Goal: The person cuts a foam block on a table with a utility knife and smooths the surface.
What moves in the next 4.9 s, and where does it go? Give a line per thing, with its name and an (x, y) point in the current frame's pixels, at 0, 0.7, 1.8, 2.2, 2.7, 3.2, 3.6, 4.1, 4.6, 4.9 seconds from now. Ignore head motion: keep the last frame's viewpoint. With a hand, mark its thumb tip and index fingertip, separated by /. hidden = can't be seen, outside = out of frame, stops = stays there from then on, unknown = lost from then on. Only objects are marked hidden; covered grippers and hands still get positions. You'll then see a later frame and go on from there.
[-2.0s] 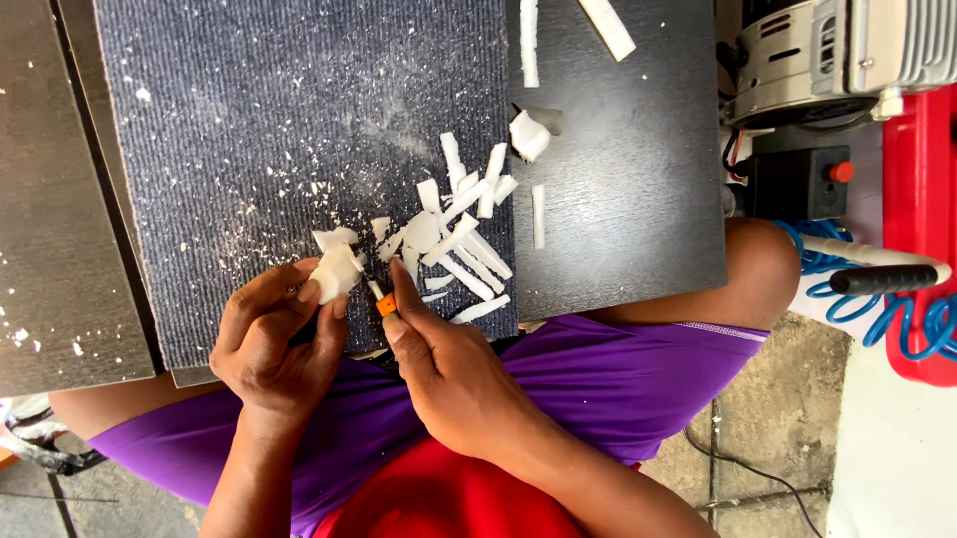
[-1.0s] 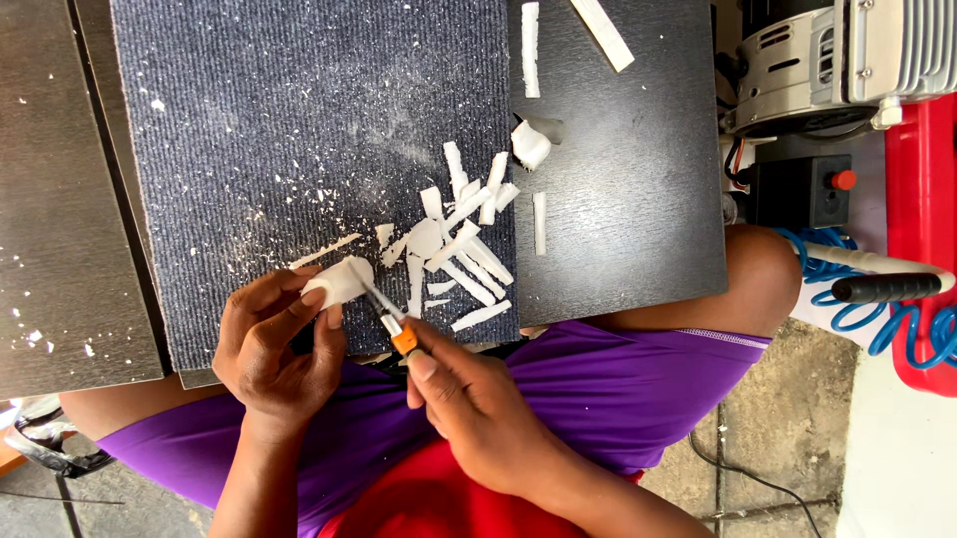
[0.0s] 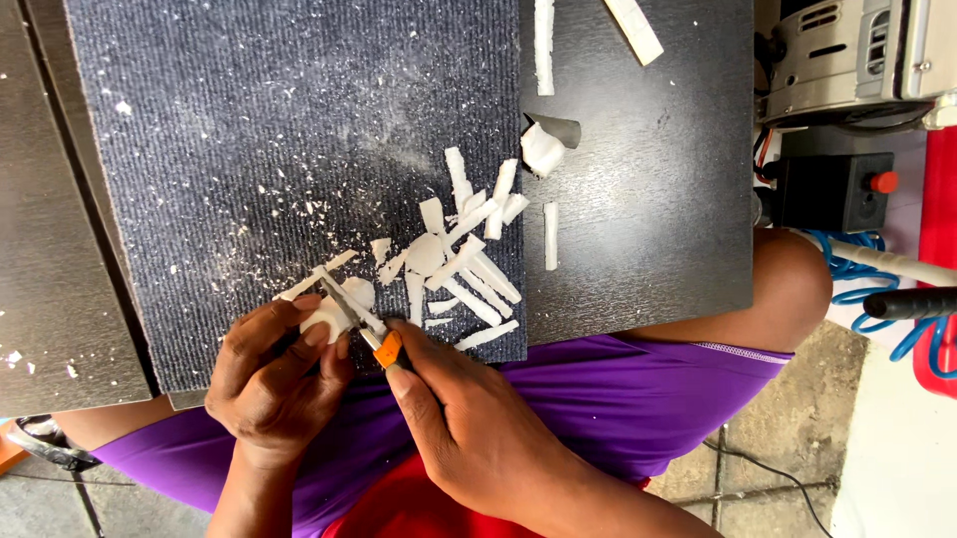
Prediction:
orange and black utility knife: (395, 357) (388, 335) (467, 337) (480, 387) (453, 390) (399, 403) (398, 401) (386, 380) (394, 367) (406, 378)
left hand: (339, 340)/(321, 340) (336, 333)/(320, 339) (338, 326)/(303, 313) (320, 330)/(295, 323) (328, 335)/(306, 331) (336, 335)/(297, 335) (340, 332)/(312, 334) (342, 342)/(319, 339) stops
right hand: (396, 375)/(374, 322) (395, 356)/(384, 286) (468, 279)/(399, 295) (479, 334)/(413, 358) (457, 372)/(420, 338) (407, 426)/(387, 354) (406, 426)/(387, 353) (393, 407)/(375, 334) (401, 391)/(379, 324) (412, 396)/(390, 335)

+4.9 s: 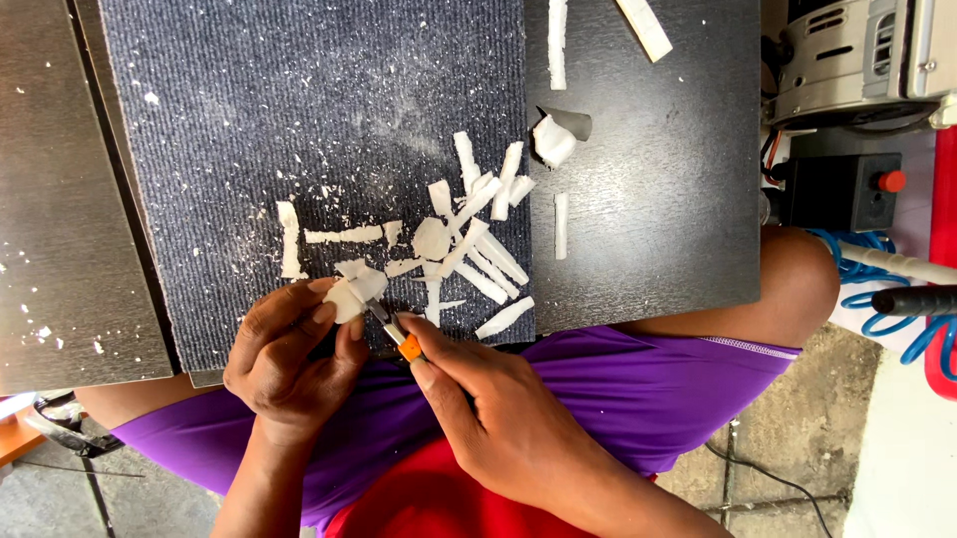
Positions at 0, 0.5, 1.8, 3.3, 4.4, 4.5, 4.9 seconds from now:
white foam block: (356, 294) (357, 307) (337, 301) (339, 311) (348, 306) (346, 303) (316, 291)
orange and black utility knife: (414, 356) (408, 341) (494, 336) (402, 379) (413, 355) (420, 360) (453, 392)
left hand: (352, 321)/(330, 320) (355, 327)/(330, 326) (342, 321)/(308, 311) (349, 329)/(323, 316) (350, 322)/(327, 318) (347, 322)/(319, 316) (300, 319)/(284, 301)
right hand: (420, 371)/(399, 315) (412, 359)/(396, 306) (489, 279)/(438, 306) (409, 395)/(388, 330) (414, 372)/(405, 316) (422, 378)/(416, 325) (446, 352)/(415, 309)

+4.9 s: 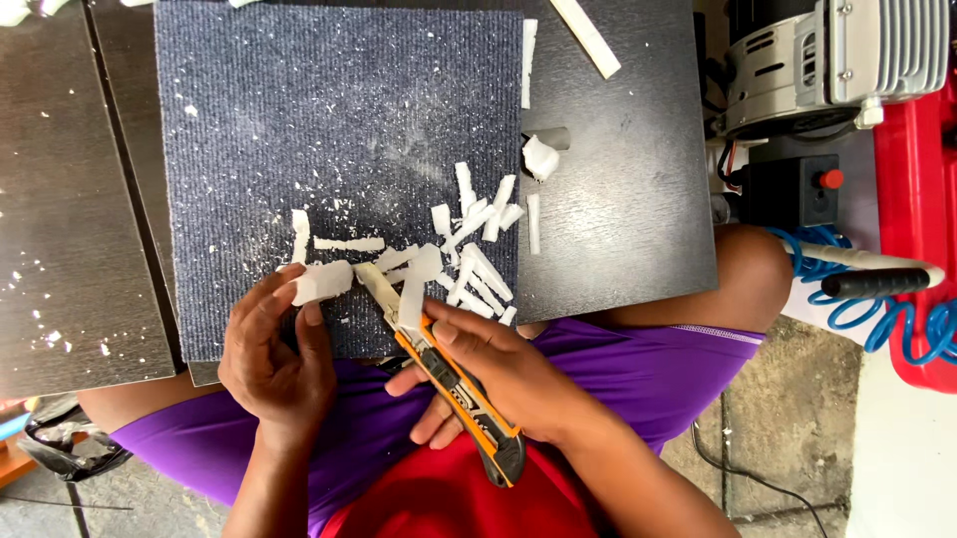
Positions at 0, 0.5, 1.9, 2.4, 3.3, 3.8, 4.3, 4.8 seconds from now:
white foam block: (321, 281) (326, 275) (347, 282) (349, 276) (350, 283) (351, 283) (348, 280) (348, 288)
orange and black utility knife: (446, 374) (463, 331) (434, 317) (413, 352) (411, 342) (411, 329) (430, 336) (409, 352)
left hand: (307, 306)/(293, 290) (333, 296)/(320, 284) (357, 302)/(333, 289) (353, 304)/(330, 287) (355, 308)/(331, 298) (355, 309)/(329, 296) (347, 307)/(322, 289) (354, 311)/(322, 289)
right hand: (438, 333)/(409, 302) (456, 294)/(428, 264) (442, 336)/(427, 262) (419, 369)/(402, 314) (414, 357)/(401, 306) (415, 346)/(401, 293) (433, 354)/(418, 305) (418, 371)/(396, 313)

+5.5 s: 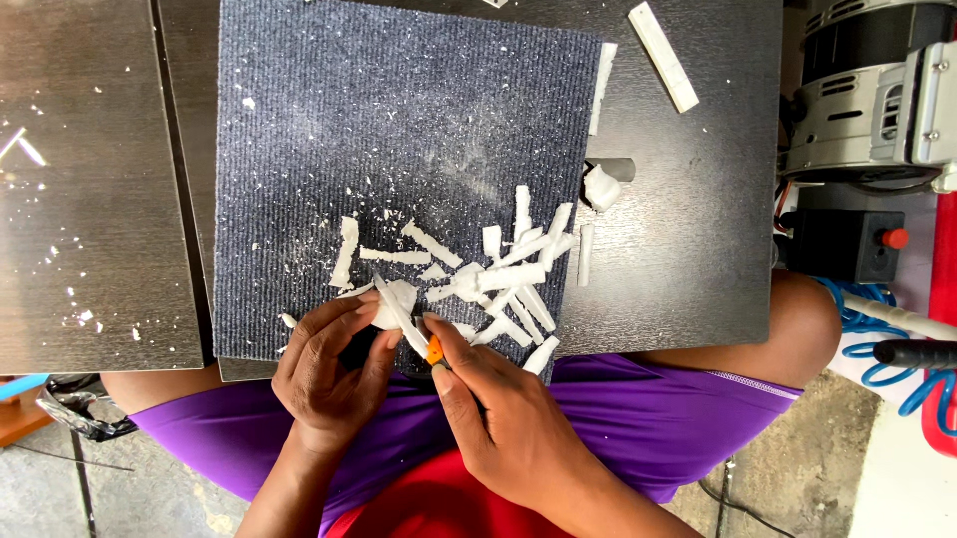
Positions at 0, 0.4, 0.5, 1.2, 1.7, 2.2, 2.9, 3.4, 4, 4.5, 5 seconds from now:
white foam block: (393, 305) (396, 305) (397, 305) (399, 303) (390, 303) (381, 303) (371, 286) (365, 282) (355, 297) (351, 306) (360, 309)
orange and black utility knife: (438, 359) (440, 349) (440, 351) (455, 357) (506, 396) (522, 411) (517, 389) (509, 365) (512, 311) (449, 367) (430, 379)
left hand: (394, 328)/(371, 309) (398, 330)/(371, 313) (398, 330)/(369, 314) (402, 328)/(372, 313) (376, 326)/(363, 303) (366, 321)/(346, 303) (390, 309)/(346, 270) (352, 286)/(330, 263) (359, 310)/(328, 276) (359, 322)/(341, 305) (372, 328)/(346, 310)
right hand: (441, 382)/(428, 320) (447, 369)/(430, 314) (446, 370)/(433, 312) (462, 376)/(454, 311) (508, 375)/(480, 325) (524, 361)/(475, 371) (524, 359)/(492, 350) (497, 375)/(479, 328) (488, 343)/(484, 308) (453, 390)/(454, 311) (435, 401)/(428, 328)

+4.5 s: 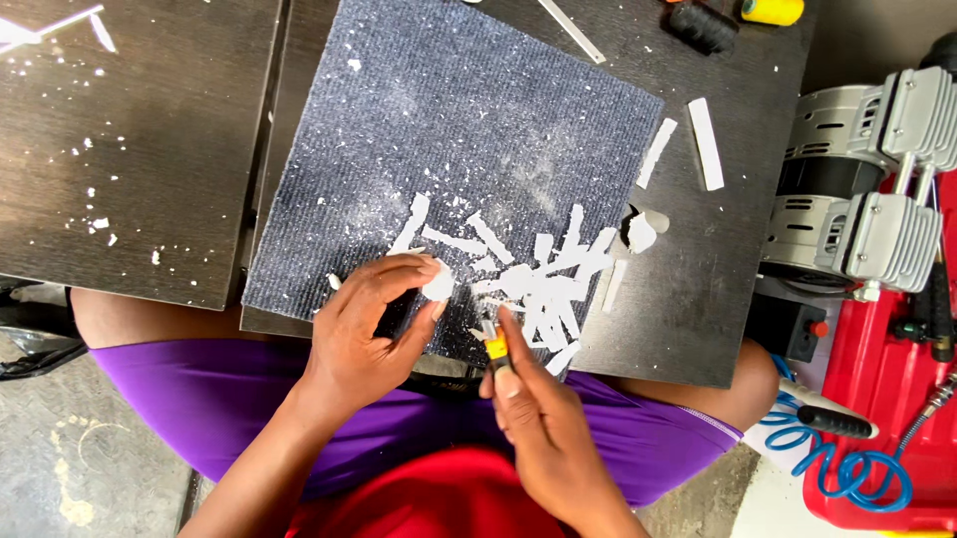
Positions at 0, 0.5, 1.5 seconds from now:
orange and black utility knife: (499, 359) (486, 366) (485, 346)
right hand: (507, 380)/(507, 310) (493, 386)/(486, 319) (492, 363)/(479, 308)

